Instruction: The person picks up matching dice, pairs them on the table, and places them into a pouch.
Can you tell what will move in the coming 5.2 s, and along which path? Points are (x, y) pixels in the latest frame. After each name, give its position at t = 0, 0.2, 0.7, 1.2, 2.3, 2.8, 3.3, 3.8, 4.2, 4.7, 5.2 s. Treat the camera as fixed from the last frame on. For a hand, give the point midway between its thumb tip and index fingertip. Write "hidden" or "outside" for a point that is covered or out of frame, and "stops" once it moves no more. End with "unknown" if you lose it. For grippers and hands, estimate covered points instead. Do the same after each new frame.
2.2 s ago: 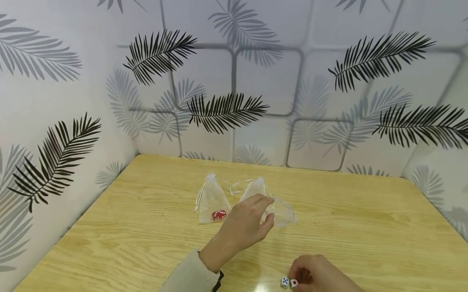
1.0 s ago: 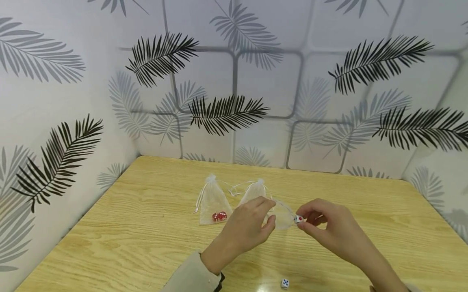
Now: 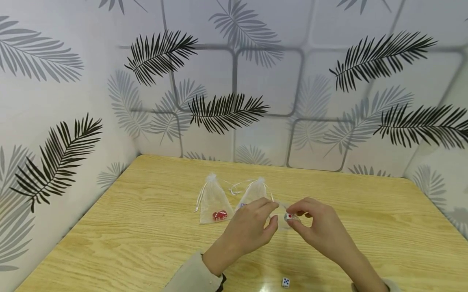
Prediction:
white die: (286, 282) (286, 282) (286, 282) (286, 282) (286, 282) (286, 281) (290, 272) (300, 242) (297, 226) (289, 220) (295, 221)
right hand: (283, 213) (285, 213) (287, 211) (293, 213) (281, 264) (279, 272) (284, 265) (292, 237) (291, 222) (283, 217) (288, 217)

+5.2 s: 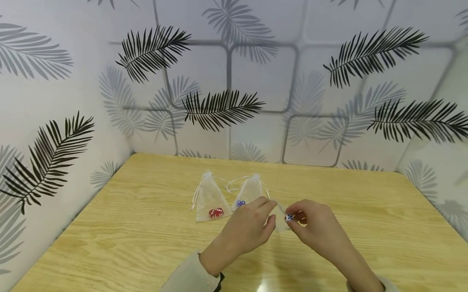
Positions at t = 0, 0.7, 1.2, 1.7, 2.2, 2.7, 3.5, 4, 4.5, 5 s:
sheer white drawstring pouch: (281, 220) (280, 214) (281, 217) (280, 217) (277, 218) (273, 218) (276, 218) (283, 222) (292, 207) (290, 201)
left hand: (273, 206) (272, 202) (272, 202) (269, 200) (262, 197) (254, 197) (246, 194) (248, 195) (255, 187) (251, 183)
right hand: (283, 213) (284, 206) (290, 202) (294, 197) (297, 199) (305, 200) (318, 195) (328, 190) (336, 181) (329, 174)

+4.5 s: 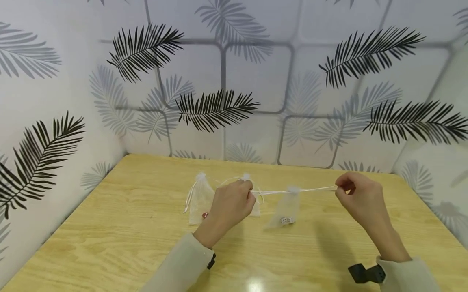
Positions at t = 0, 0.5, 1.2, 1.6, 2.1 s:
sheer white drawstring pouch: (287, 210) (285, 203) (279, 199) (274, 203) (272, 203)
left hand: (249, 190) (245, 185) (246, 192) (246, 200) (246, 201)
right hand: (331, 184) (324, 176) (302, 189) (290, 199) (282, 210)

